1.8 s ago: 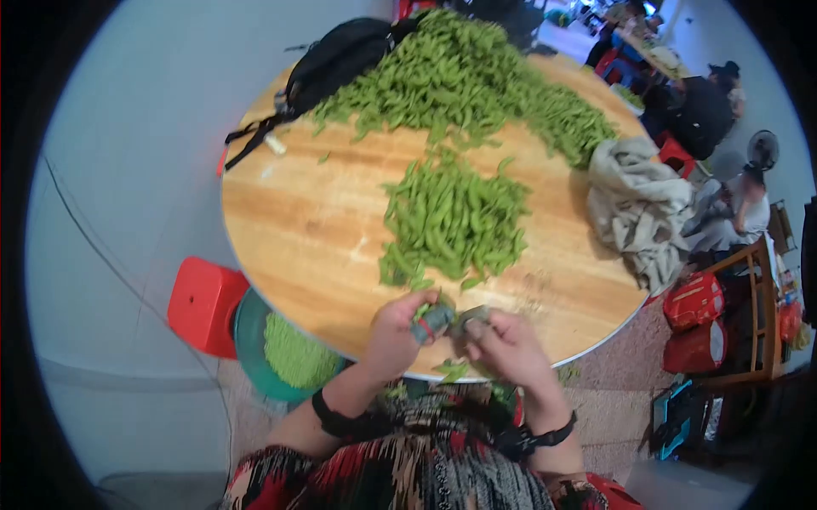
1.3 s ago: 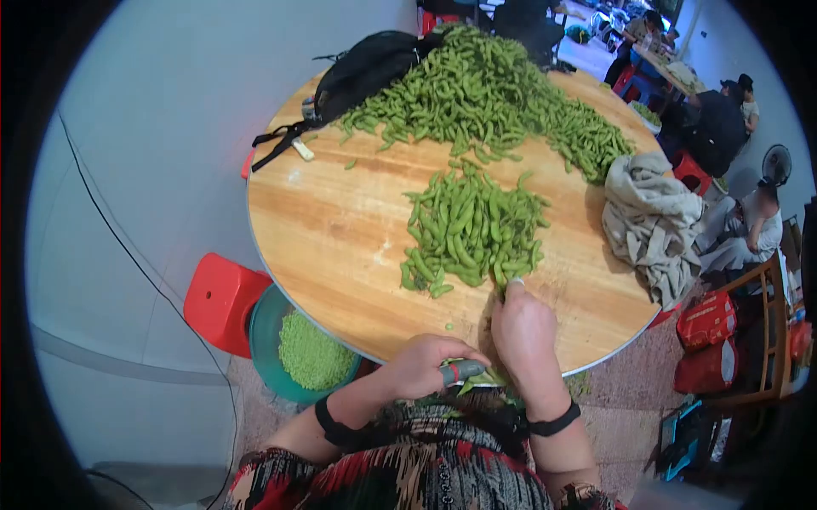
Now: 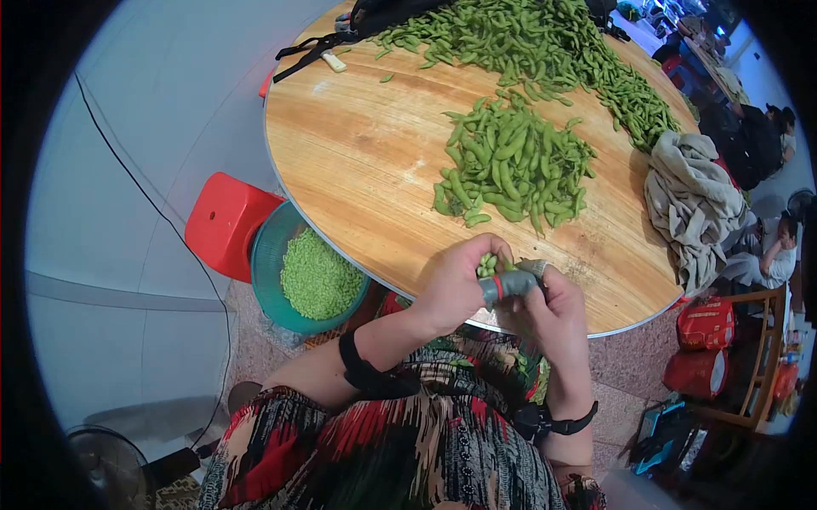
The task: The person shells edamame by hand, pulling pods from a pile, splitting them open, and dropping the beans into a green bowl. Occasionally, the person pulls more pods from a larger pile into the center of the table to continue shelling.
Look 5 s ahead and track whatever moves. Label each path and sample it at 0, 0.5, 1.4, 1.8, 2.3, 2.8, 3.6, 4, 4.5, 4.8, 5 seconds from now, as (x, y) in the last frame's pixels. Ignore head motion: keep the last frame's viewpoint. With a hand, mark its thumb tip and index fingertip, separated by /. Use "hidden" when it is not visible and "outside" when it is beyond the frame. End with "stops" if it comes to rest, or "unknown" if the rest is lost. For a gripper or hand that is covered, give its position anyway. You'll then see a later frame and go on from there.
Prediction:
green edamame pod: (511, 270) (484, 302) (484, 302) (484, 302) (484, 302) (484, 302) (484, 302) (484, 302) (484, 302) hidden hidden
green edamame pod: hidden (499, 204) (509, 276) (509, 254) (482, 296) stops
green edamame pod: hidden hidden hidden hidden hidden hidden hidden hidden (509, 270) (514, 283) (526, 288)
handful of shelled beans: (486, 265) (480, 259) (469, 248) (478, 250) (397, 234) (433, 243) (468, 253) (282, 234) hidden hidden hidden
left hand: (519, 283)/(520, 268) (456, 268)/(470, 257) (501, 254)/(504, 248) (512, 269)/(510, 258) (409, 212)/(414, 191) (452, 246)/(460, 236) (488, 251)/(497, 248) (275, 204)/(279, 189) (450, 269)/(462, 245) (510, 270)/(513, 261) (521, 272)/(522, 265)
right hand: (528, 276)/(517, 279) (498, 230)/(501, 217) (513, 270)/(500, 278) (512, 267)/(502, 272) (471, 225)/(468, 215) (522, 272)/(511, 265) (492, 272)/(500, 279) (525, 264)/(545, 255) (515, 271)/(510, 277) (518, 354)/(514, 344) (553, 305)/(533, 309)

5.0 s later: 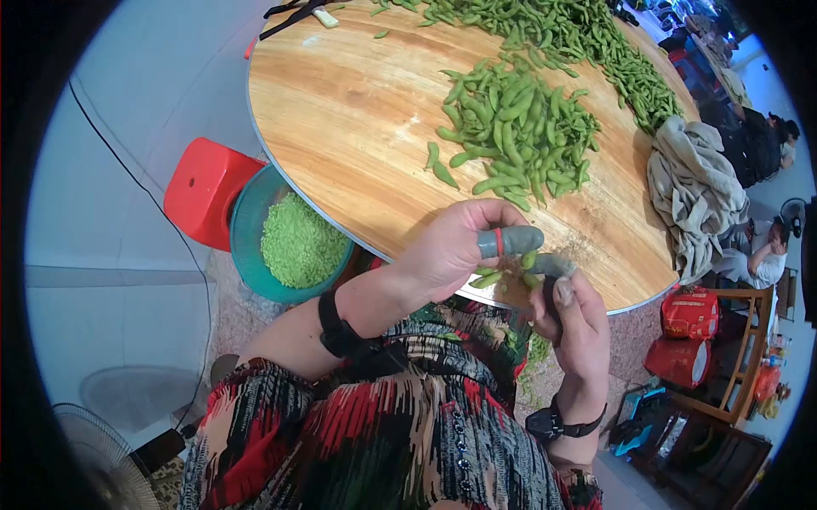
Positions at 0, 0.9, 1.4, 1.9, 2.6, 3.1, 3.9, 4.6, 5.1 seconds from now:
green edamame pod: (529, 260) (501, 218) (474, 268) (474, 268) (474, 268) hidden hidden hidden hidden
green edamame pod: (444, 175) (444, 175) (444, 175) (444, 175) (446, 162) (468, 226) (462, 217) (467, 275) hidden
green edamame pod: hidden hidden hidden hidden hidden hidden hidden (465, 168) (487, 231)
handful of shelled beans: hidden hidden hidden (448, 243) (375, 177) (395, 190) (430, 214) (424, 240) (447, 216)
left hand: (527, 242)/(528, 234) (504, 229)/(505, 220) (399, 182)/(414, 170) (465, 254)/(474, 220) (403, 176)/(406, 156) (458, 208)/(467, 206) (465, 227)/(471, 219) (456, 254)/(465, 227) (483, 218)/(482, 213)
right hand: (559, 281)/(537, 284) (506, 235)/(498, 238) (451, 180)/(455, 160) (473, 226)/(478, 204) (458, 194)/(459, 179) (485, 223)/(471, 247) (473, 224)/(461, 232) (468, 186)/(466, 172) (515, 227)/(495, 251)

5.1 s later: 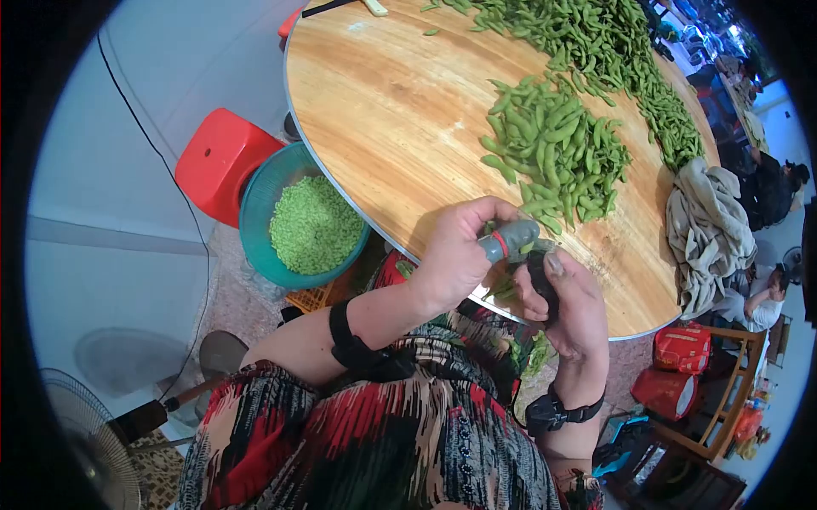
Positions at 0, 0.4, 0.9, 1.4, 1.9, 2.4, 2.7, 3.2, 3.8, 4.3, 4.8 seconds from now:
green edamame pod: (526, 249) (536, 263) (526, 240) (529, 232) (538, 214) (556, 266) hidden hidden hidden hidden hidden
green edamame pod: hidden hidden hidden hidden hidden hidden hidden (574, 239) (562, 271) (545, 310) hidden
handful of shelled beans: (489, 228) (496, 234) (505, 241) (509, 237) (514, 245) (512, 242) (511, 240) (509, 237) (524, 244) hidden hidden
left hand: (523, 236)/(523, 230) (542, 252)/(545, 252) (533, 262)/(535, 252) (527, 212)/(546, 212) (552, 271)/(563, 202) (529, 257)/(546, 241) (468, 221)/(489, 209) (543, 248)/(545, 243) (562, 258)/(562, 253) (554, 293)/(555, 298) (499, 196)/(506, 188)
right hand: (554, 249)/(530, 269) (546, 259)/(532, 262) (537, 261)/(529, 260) (537, 249)/(546, 249) (558, 236)/(550, 219) (568, 243)/(566, 227) (539, 339)/(538, 330) (583, 248)/(581, 241) (582, 287)/(564, 301) (563, 308)/(545, 309) (552, 217)/(555, 202)

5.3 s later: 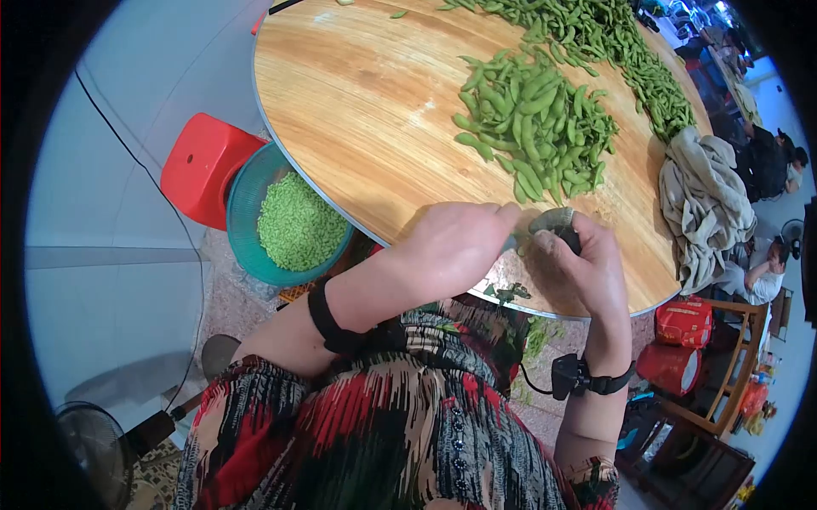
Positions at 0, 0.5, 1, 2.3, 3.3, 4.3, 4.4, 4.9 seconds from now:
green edamame pod: hidden (493, 185) (493, 185) (539, 237) (548, 228) (530, 262) (528, 265) hidden
left hand: (492, 241)/(507, 218) (516, 258)/(518, 246) (373, 232)/(359, 219) (551, 210)/(554, 217) (547, 214)/(554, 188) (540, 269)/(571, 241) (543, 259)/(558, 245) (473, 191)/(480, 172)
right hand: (539, 244)/(542, 233) (566, 253)/(567, 241) (537, 275)/(547, 272) (579, 246)/(548, 269) (568, 221)/(556, 226) (554, 240)/(551, 221) (561, 238)/(557, 216) (529, 263)/(531, 260)

